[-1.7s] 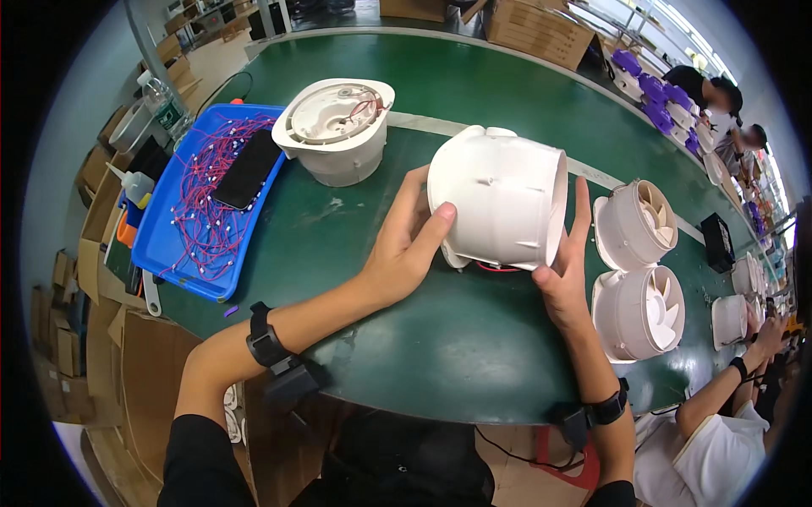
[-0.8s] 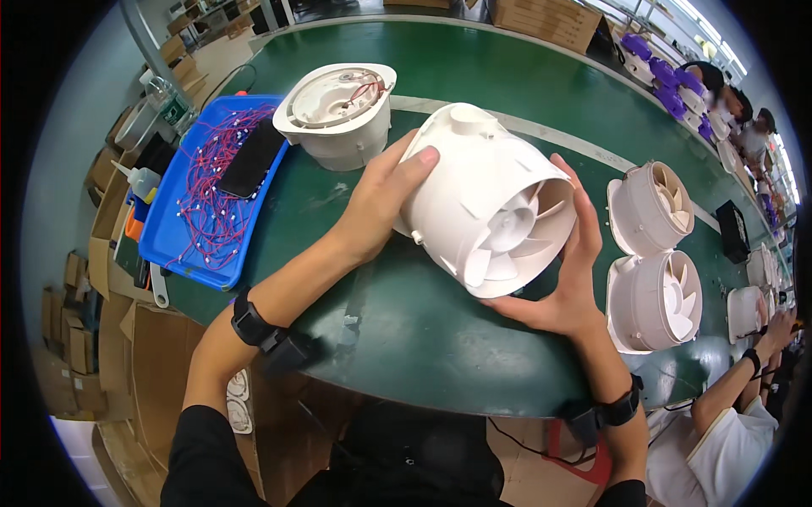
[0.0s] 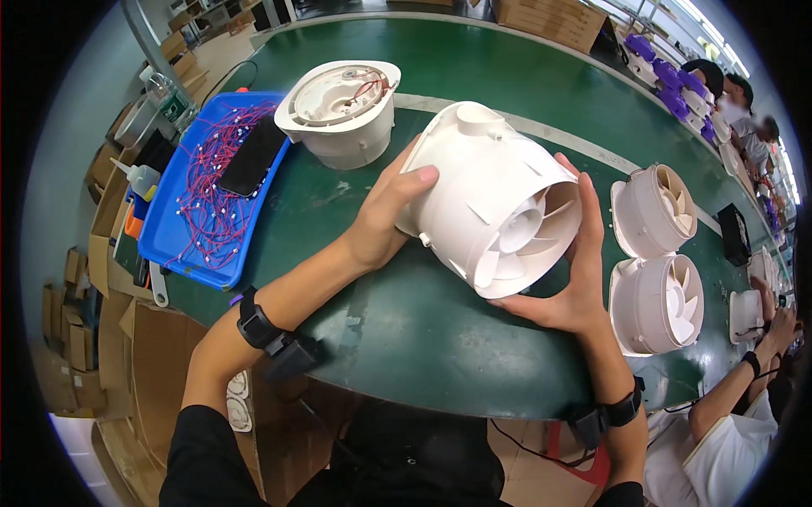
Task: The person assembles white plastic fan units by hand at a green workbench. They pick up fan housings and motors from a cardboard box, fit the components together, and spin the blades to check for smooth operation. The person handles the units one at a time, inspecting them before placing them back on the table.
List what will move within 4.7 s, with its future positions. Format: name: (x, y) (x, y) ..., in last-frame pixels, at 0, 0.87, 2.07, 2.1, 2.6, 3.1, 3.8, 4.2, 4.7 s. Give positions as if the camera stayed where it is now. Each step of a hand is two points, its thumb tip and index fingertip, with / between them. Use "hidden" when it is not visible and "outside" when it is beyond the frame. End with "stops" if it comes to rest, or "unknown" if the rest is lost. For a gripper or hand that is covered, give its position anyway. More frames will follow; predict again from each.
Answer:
white plastic fan unit with red wires: (490, 199) (486, 200) (518, 184) (515, 180) (514, 209) (517, 232) (515, 235) (516, 247) (534, 260)
left hand: (435, 164)/(456, 133) (433, 160)/(468, 152) (487, 208)/(474, 139) (482, 200)/(475, 140) (466, 208)/(475, 162) (475, 235)/(493, 177) (465, 232)/(486, 181) (480, 261)/(485, 193) (516, 322)/(521, 240)
right hand: (494, 295)/(579, 168) (495, 295)/(580, 169) (524, 242)/(596, 154) (526, 242)/(596, 155) (542, 224)/(558, 171) (567, 217)/(555, 181) (568, 232)/(558, 181) (542, 247)/(575, 174) (531, 279)/(561, 182)

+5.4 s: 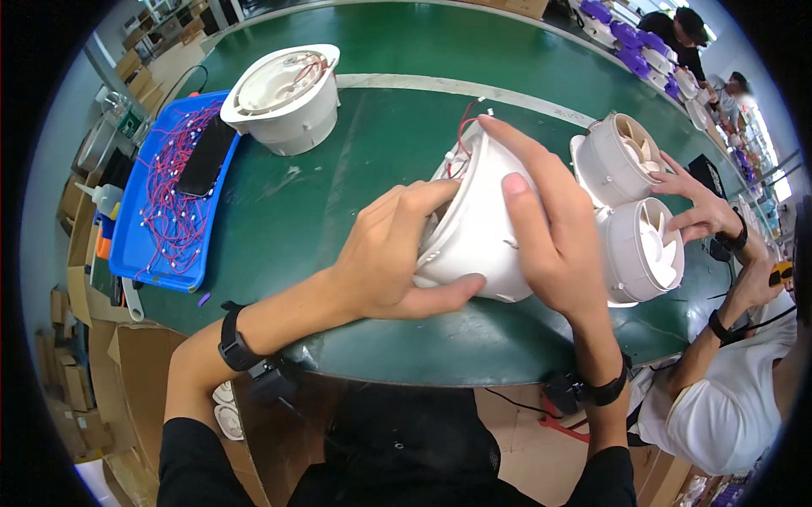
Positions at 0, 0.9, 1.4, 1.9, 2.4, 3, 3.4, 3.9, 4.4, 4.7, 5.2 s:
white plastic fan unit with red wires: (486, 213) (448, 171) (507, 161) (477, 160) (442, 140) (441, 134) (475, 131) (472, 131) (497, 119) (508, 112) (509, 124)
left hand: (471, 280)/(455, 188) (371, 156)/(375, 112) (448, 143)/(451, 113) (393, 148)/(410, 128) (354, 132)/(377, 118) (375, 134)/(384, 111) (425, 138)/(423, 108) (425, 135)/(418, 99) (452, 96)/(441, 90) (460, 88)/(448, 81) (455, 104)/(451, 85)
right hand: (493, 203)/(498, 132) (515, 160)/(494, 134) (541, 159)/(548, 114) (517, 176)/(537, 109) (510, 153)/(530, 99) (494, 138)/(493, 102) (537, 134)/(516, 107) (535, 137)/(513, 109) (540, 140)/(544, 113) (548, 134)/(553, 110) (556, 150)/(558, 119)

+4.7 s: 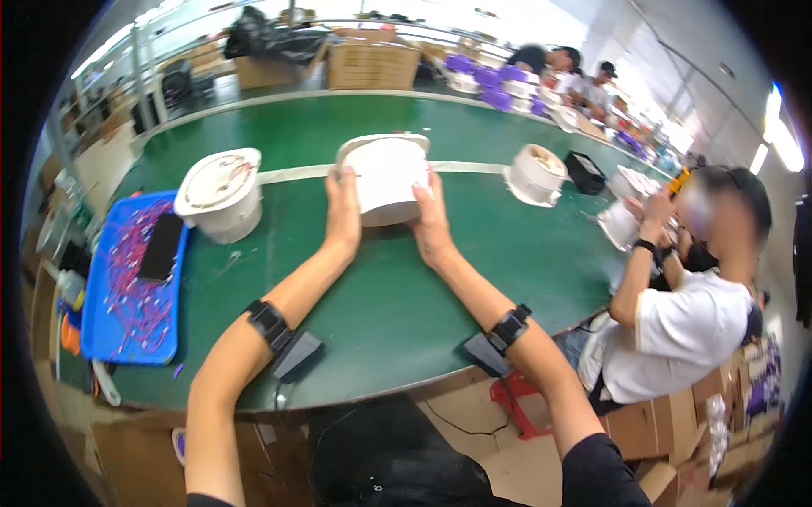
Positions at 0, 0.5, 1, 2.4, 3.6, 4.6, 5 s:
left hand: (345, 169)/(337, 164) (344, 182)/(339, 167) (342, 167)/(337, 157) (363, 173)/(364, 159) (368, 152)/(365, 125) (367, 162)/(377, 136) (366, 161)/(375, 135)
right hand: (416, 185)/(420, 165) (422, 193)/(424, 170) (418, 171)/(411, 160) (416, 187)/(429, 147) (390, 224)/(395, 173) (407, 192)/(409, 159) (405, 191)/(406, 158)

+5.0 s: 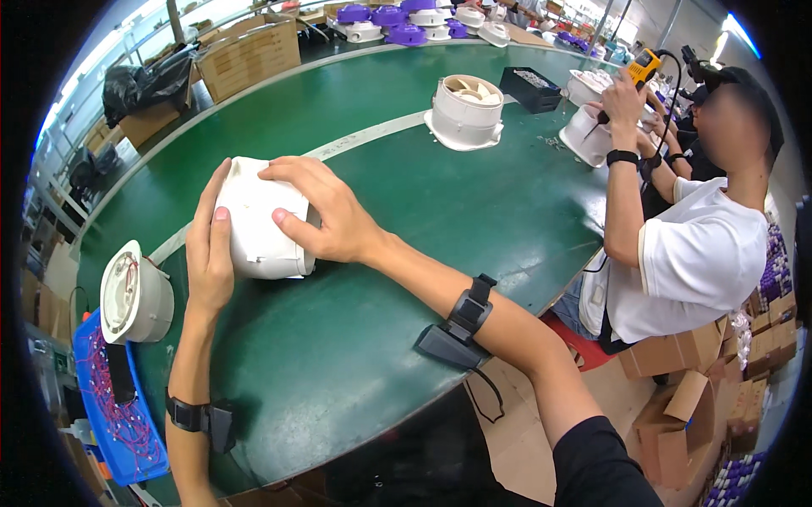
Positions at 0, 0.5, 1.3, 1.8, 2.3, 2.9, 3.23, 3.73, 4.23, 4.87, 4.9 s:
white plastic fan unit with red wires: (264, 219) (267, 219) (243, 210) (257, 200) (257, 204) (265, 214) (256, 211) (257, 190) (239, 198) (295, 221) (288, 221)
left hand: (219, 208)/(226, 165) (227, 207)/(234, 161) (194, 218)/(200, 207) (230, 213)/(231, 192) (197, 221)/(250, 197) (217, 220)/(246, 196) (207, 216)/(244, 196) (197, 203)/(239, 194) (207, 191)/(224, 171) (232, 203)/(251, 194) (225, 203)/(242, 193)
right hand: (281, 218)/(268, 175) (280, 222)/(262, 191) (288, 192)/(286, 165) (287, 195)/(297, 152) (315, 164)/(309, 149) (286, 199)/(300, 151) (288, 191)/(298, 149) (299, 161)/(288, 150) (307, 209)/(282, 160) (328, 260)/(303, 184) (317, 265)/(289, 187)

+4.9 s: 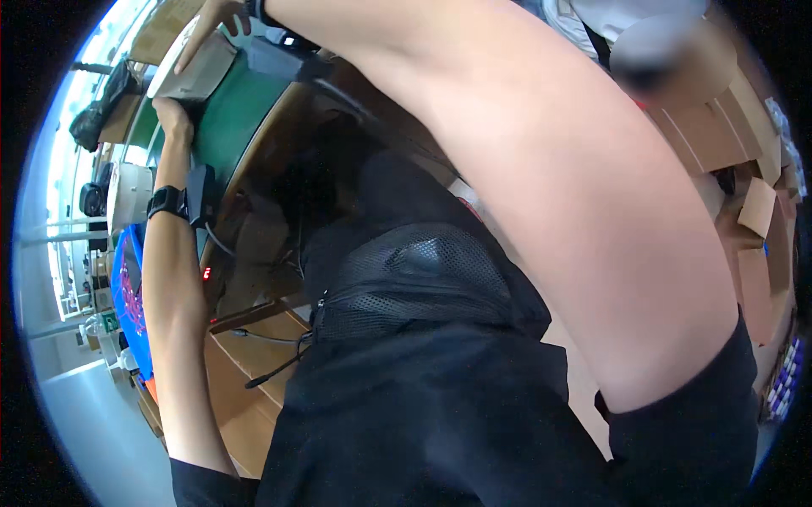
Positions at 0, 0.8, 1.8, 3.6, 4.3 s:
white plastic fan unit with red wires: (193, 61) (197, 59) (178, 85) outside outside
white plastic fan unit with red wires: (129, 196) (129, 196) (129, 196) (134, 176) (163, 123)
left hand: (159, 87)/(177, 79) (166, 91)/(166, 89) (168, 112)/(158, 96) (143, 177)/(131, 162) (148, 157)/(137, 149)
right hand: (176, 49)/(163, 35) (209, 59)/(215, 29) (183, 42)/(182, 45) outside (163, 103)/(169, 81)

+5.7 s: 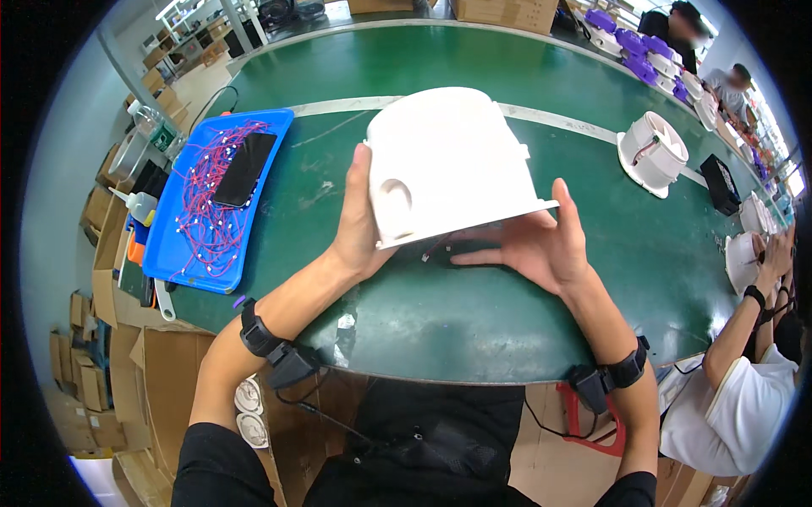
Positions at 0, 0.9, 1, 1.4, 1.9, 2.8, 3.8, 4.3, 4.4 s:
white plastic fan unit with red wires: (453, 167) (478, 186) (476, 186) (467, 192) (467, 175) (491, 215) (641, 231) stops
left hand: (359, 143)/(421, 137) (434, 182)/(407, 130) (431, 181)/(408, 132) (433, 186)/(407, 133) (446, 195)/(405, 132) (431, 196)/(422, 139) (413, 420)/(428, 407) (238, 447)/(236, 448) (279, 439)/(274, 441)
right hand: (555, 177)/(469, 175) (547, 173)/(521, 144) (548, 172)/(519, 144) (532, 184)/(518, 140) (493, 205)/(525, 135) (531, 208)/(531, 171) (569, 308)/(557, 280) (578, 283)/(567, 258) (589, 272)/(579, 248)

